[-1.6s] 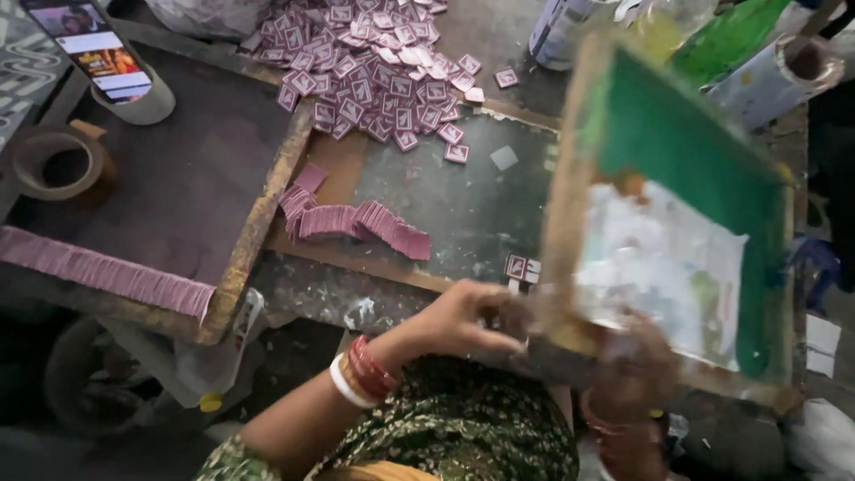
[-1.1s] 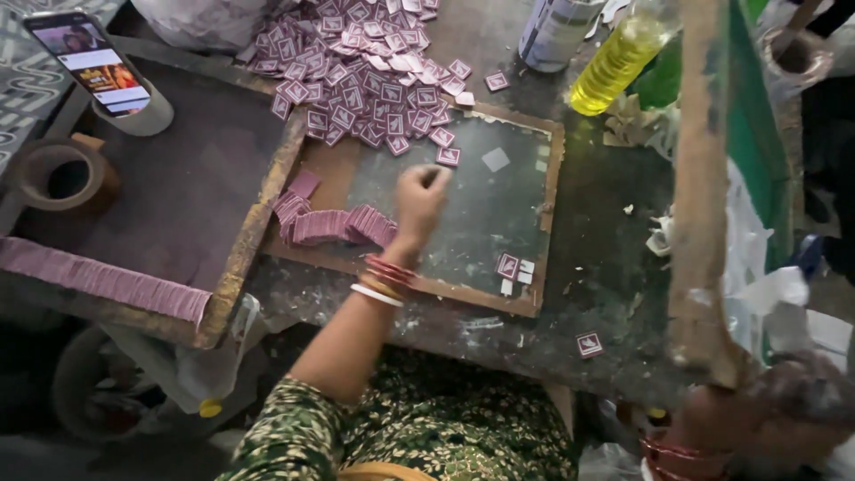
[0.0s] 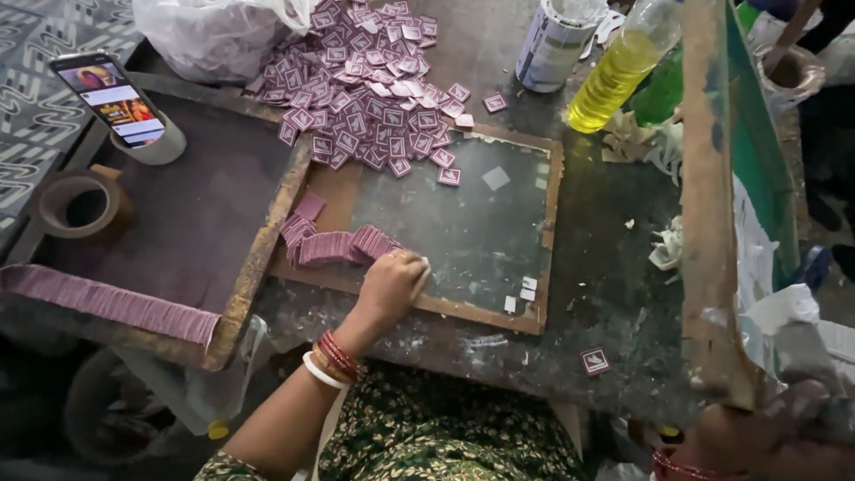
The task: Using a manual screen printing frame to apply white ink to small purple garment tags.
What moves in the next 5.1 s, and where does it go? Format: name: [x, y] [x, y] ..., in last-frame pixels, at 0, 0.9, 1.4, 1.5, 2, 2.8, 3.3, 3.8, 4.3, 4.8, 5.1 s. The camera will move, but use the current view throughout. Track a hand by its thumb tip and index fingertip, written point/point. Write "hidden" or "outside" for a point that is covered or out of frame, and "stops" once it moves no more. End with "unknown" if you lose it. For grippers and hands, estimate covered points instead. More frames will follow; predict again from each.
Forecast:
wooden screen printing frame with green mesh: [741, 214] [715, 208] [635, 256] [634, 256] [706, 212] [744, 222] [754, 213] [702, 208] [635, 255] [682, 227] [732, 205]
small ink-stained squeegee: [799, 351] [715, 362] [528, 258] [525, 279] [718, 365] [816, 351] [813, 343] [705, 358] [522, 254] [666, 356] [783, 334]
small purple garment tag: [417, 262] [517, 277] [517, 277] [517, 277] [517, 277] hidden hidden hidden hidden hidden hidden
left hand: [428, 276]/[427, 268] [521, 327]/[526, 322] [470, 349]/[453, 332] [468, 349]/[452, 332] [518, 329]/[521, 312] [426, 281]/[420, 274] [513, 291]/[521, 282] [527, 345]/[524, 337] [470, 346]/[455, 329] [519, 352]/[536, 314] [502, 265]/[496, 260]
right hand: [791, 375]/[799, 374] [706, 349]/[713, 339] [525, 272]/[514, 257] [517, 301]/[507, 282] [667, 352]/[686, 338] [803, 415]/[841, 411] [812, 391]/[850, 383] [678, 345]/[679, 341] [523, 269]/[514, 251] [644, 341]/[640, 325] [767, 378]/[815, 388]

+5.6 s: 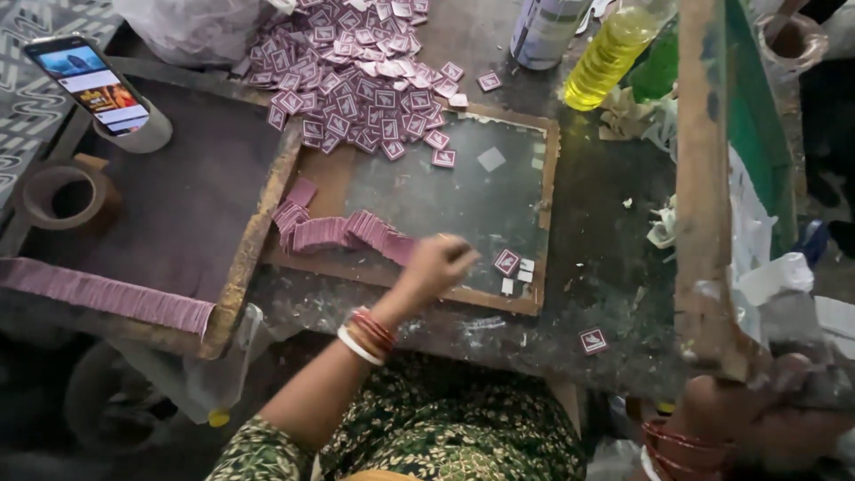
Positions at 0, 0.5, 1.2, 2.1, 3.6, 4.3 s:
wooden screen printing frame with green mesh: [735, 194] [759, 199] [751, 198] [635, 241] [740, 188] [743, 196]
small ink-stained squeegee: [788, 321] [817, 335] [797, 327] [534, 252] [793, 317] [799, 326]
left hand: [477, 257]/[470, 253] [447, 257]/[447, 235] [511, 278]/[514, 270] [471, 339]/[449, 324] [516, 273]/[509, 266] [419, 265]/[414, 263]
right hand: [790, 369]/[830, 379] [808, 373]/[822, 382] [797, 377]/[821, 367] [527, 259]/[527, 248] [800, 348]/[828, 362] [799, 365]/[807, 369]

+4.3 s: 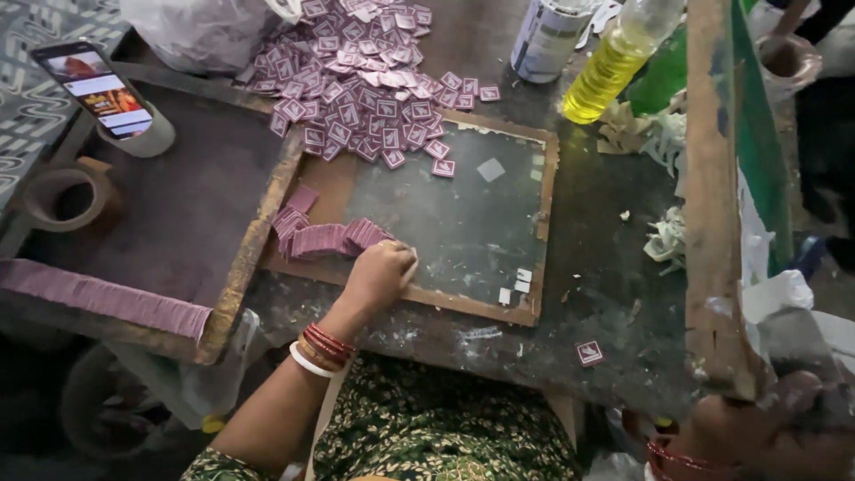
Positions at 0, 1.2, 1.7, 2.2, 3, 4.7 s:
wooden screen printing frame with green mesh: [737, 207] [635, 245] [631, 242] [735, 197] [737, 212] [634, 244]
small ink-stained squeegee: [794, 337] [537, 287] [516, 310] [792, 338] [796, 340] [523, 326]
small purple garment tag: [405, 251] hidden hidden [517, 273] hidden hidden
left hand: [417, 272]/[412, 270] [486, 341]/[456, 325] [472, 341]/[453, 321] [500, 260]/[495, 257] [432, 264]/[424, 268] [477, 347]/[457, 333]
right hand: [793, 376]/[802, 381] [540, 293]/[539, 281] [521, 340]/[507, 317] [751, 361]/[776, 351] [811, 389]/[809, 416] [525, 338]/[520, 317]

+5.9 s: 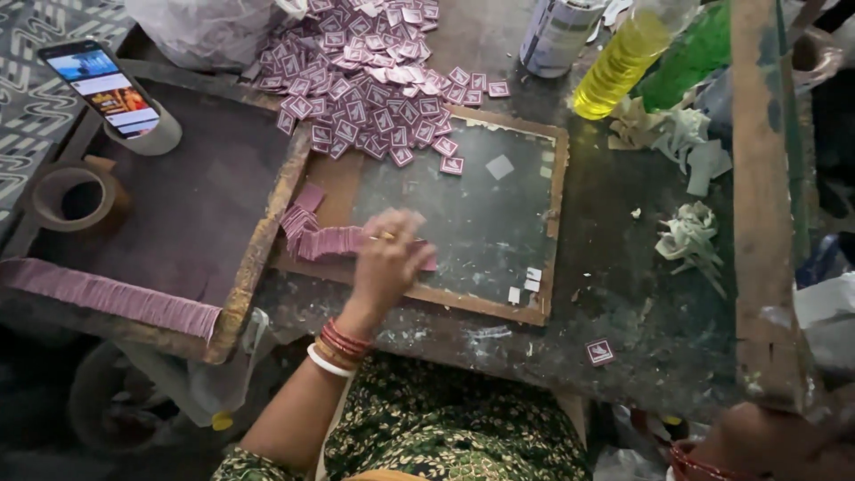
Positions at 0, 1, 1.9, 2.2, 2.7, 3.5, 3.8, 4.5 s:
wooden screen printing frame with green mesh: [775, 214] [762, 201] [634, 248] [690, 214] [744, 193] [766, 211] [757, 208] [756, 208]
small ink-stained squeegee: [831, 350] [800, 333] [515, 315] [683, 351] [794, 326] [808, 352] [801, 341] [789, 335]
small purple garment tag: hidden hidden hidden hidden hidden [460, 269] [497, 251] [515, 264]
left hand: [426, 243]/[403, 207] [512, 300]/[518, 290] [472, 340]/[451, 326] [514, 313]/[523, 297] [435, 190]/[425, 181] [466, 303]/[474, 285] [495, 284]/[505, 273] [513, 285]/[516, 277]
right hand: [806, 405]/[846, 392] [804, 380]/[822, 371] [521, 349]/[510, 321] [645, 339]/[653, 323] [767, 366]/[807, 372] [817, 390]/[854, 383] [815, 372]/[834, 371] [804, 377]/[828, 360]

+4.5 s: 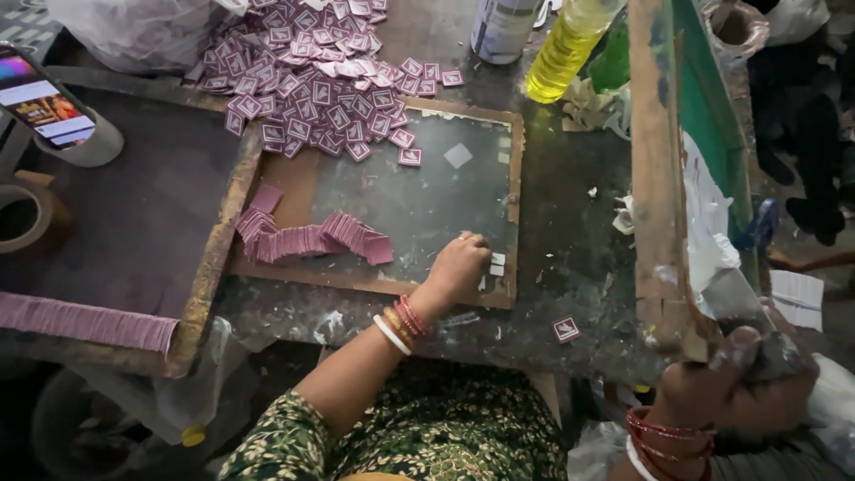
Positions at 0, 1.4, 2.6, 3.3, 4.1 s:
wooden screen printing frame with green mesh: [695, 180] [587, 235] [686, 185] [691, 180] [583, 234]
small ink-stained squeegee: [732, 299] [494, 310] [749, 313] [741, 308] [516, 309]
small purple garment tag: hidden hidden [397, 272] [479, 263] hidden
left hand: [481, 275]/[483, 267] [446, 347]/[421, 326] [402, 274]/[399, 272] [479, 288]/[483, 280] [439, 339]/[430, 322]
right hand: [747, 338]/[768, 320] [498, 338]/[495, 318] [746, 366]/[768, 356] [742, 354]/[750, 344] [517, 309]/[509, 300]

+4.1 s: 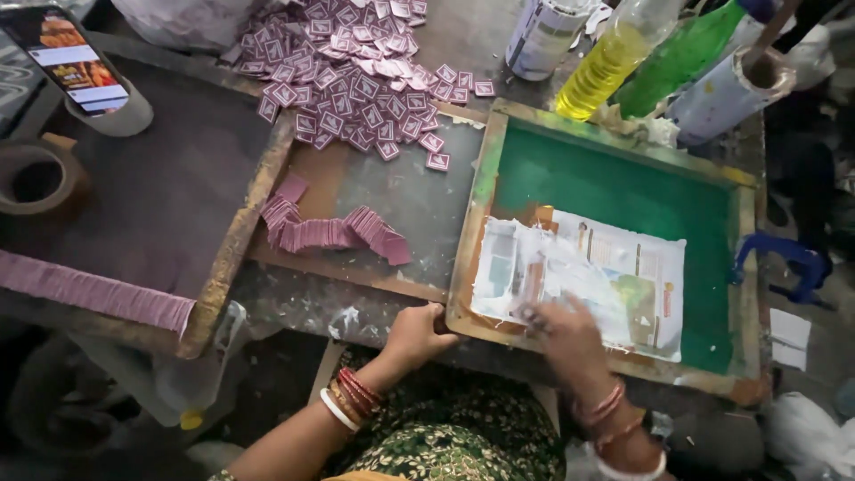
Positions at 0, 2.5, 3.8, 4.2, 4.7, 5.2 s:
wooden screen printing frame with green mesh: [609, 247] [730, 199] [627, 241] [702, 202] [706, 205] [708, 209]
small ink-stained squeegee: [537, 314] [785, 330] [528, 302] [740, 349] [761, 330] [753, 328]
small purple garment tag: hidden hidden hidden hidden [385, 240] [483, 253]
left hand: [457, 337]/[449, 319] [498, 289]/[500, 282] [464, 339]/[456, 320] [489, 251]/[483, 247] [401, 260]/[393, 247] [484, 281]/[488, 276]
right hand: [538, 315]/[530, 305] [807, 372]/[824, 377] [530, 327]/[529, 309] [726, 364]/[759, 360] [759, 368]/[771, 364] [756, 368]/[774, 362]

